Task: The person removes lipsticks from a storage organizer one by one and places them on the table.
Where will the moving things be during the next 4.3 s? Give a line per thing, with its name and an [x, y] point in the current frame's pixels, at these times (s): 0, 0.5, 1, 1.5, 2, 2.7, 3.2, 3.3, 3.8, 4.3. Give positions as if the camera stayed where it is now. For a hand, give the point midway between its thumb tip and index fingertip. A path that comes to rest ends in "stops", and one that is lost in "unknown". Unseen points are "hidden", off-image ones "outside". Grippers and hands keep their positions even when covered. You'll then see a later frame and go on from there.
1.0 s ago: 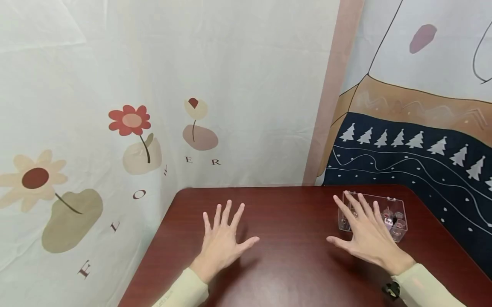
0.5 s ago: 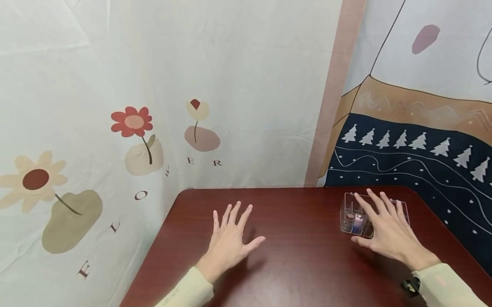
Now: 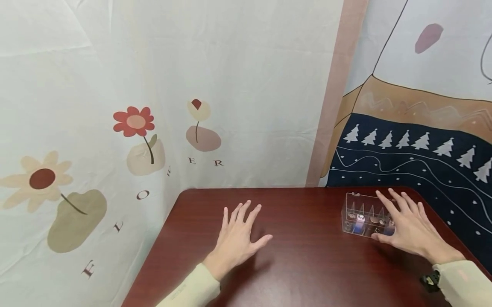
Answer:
clear plastic lipstick organizer: [374, 217] [373, 218] [366, 220] [357, 222] [346, 223] [333, 225] [320, 226] [317, 227] [304, 228] [296, 230]
silver-topped lipstick: [351, 220] [350, 220] [344, 222] [334, 225] [323, 228] [309, 231] [298, 233] [295, 233] [282, 236] [273, 238]
left hand: [259, 221] [267, 219] [281, 219] [294, 219] [302, 219] [308, 220] [295, 220] [292, 220] [280, 222] [271, 224]
right hand: [369, 214] [377, 215] [369, 217] [362, 219] [349, 220] [334, 221] [322, 222] [319, 223] [308, 223] [301, 225]

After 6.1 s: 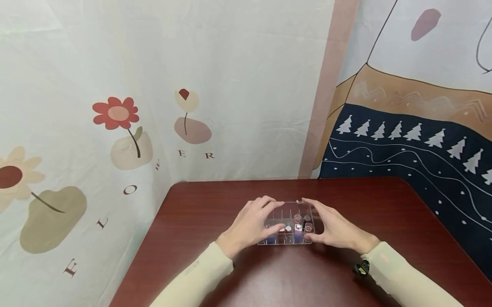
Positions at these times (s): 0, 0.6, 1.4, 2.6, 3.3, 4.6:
pink and gold lipstick: [298, 219] [298, 219] hidden hidden [296, 216] [281, 209]
left hand: [278, 216] [289, 216] [293, 216] [293, 219] [291, 216] [275, 207]

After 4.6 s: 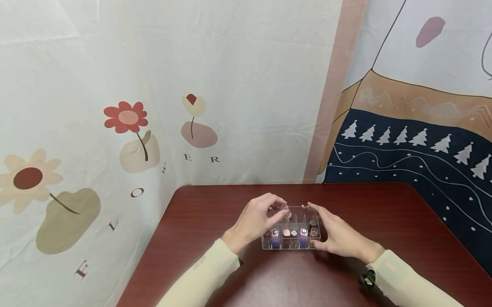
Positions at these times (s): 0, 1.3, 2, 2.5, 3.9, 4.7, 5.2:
pink and gold lipstick: [287, 212] [259, 202] [247, 210] [248, 218] stops
left hand: [280, 210] [251, 199] [238, 206] [240, 214] [245, 210] [272, 213] [288, 216]

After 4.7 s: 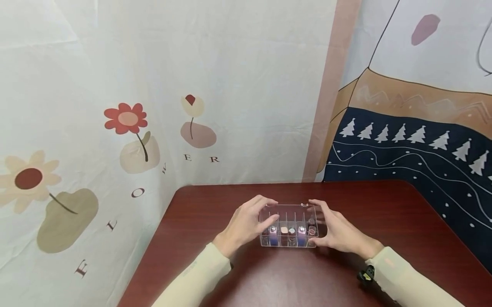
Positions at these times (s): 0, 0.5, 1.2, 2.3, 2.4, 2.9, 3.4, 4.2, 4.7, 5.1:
black lipstick: [311, 223] [311, 223] [311, 223] hidden hidden [310, 221] [309, 220] [297, 213] [281, 208] [266, 204]
left hand: [271, 211] [287, 215] [302, 218] [307, 222] [306, 222] [305, 220] [303, 216] [289, 209] [272, 204] [257, 201]

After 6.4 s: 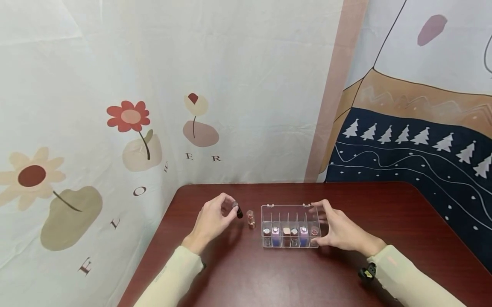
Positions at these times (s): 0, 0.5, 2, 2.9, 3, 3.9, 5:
black lipstick: [238, 211] [241, 219] stops
left hand: [229, 208] [232, 215] [234, 215] [244, 214] [247, 217] [261, 230] [263, 232]
right hand: [305, 224] [305, 225] [306, 225] [300, 223] [298, 223] stops

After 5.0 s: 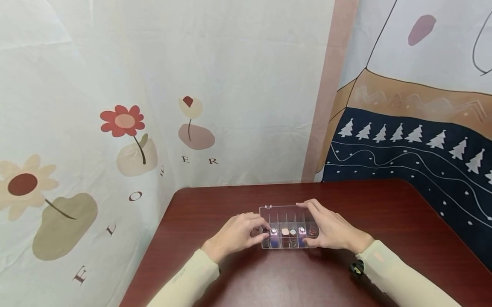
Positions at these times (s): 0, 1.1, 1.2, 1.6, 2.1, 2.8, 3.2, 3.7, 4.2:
silver-topped lipstick: [265, 235] [265, 228] [264, 227] [257, 222] [246, 217] [237, 213] [233, 212] [228, 215] [230, 221]
left hand: [262, 234] [258, 223] [256, 222] [249, 218] [238, 212] [227, 207] [222, 205] [219, 210] [221, 217]

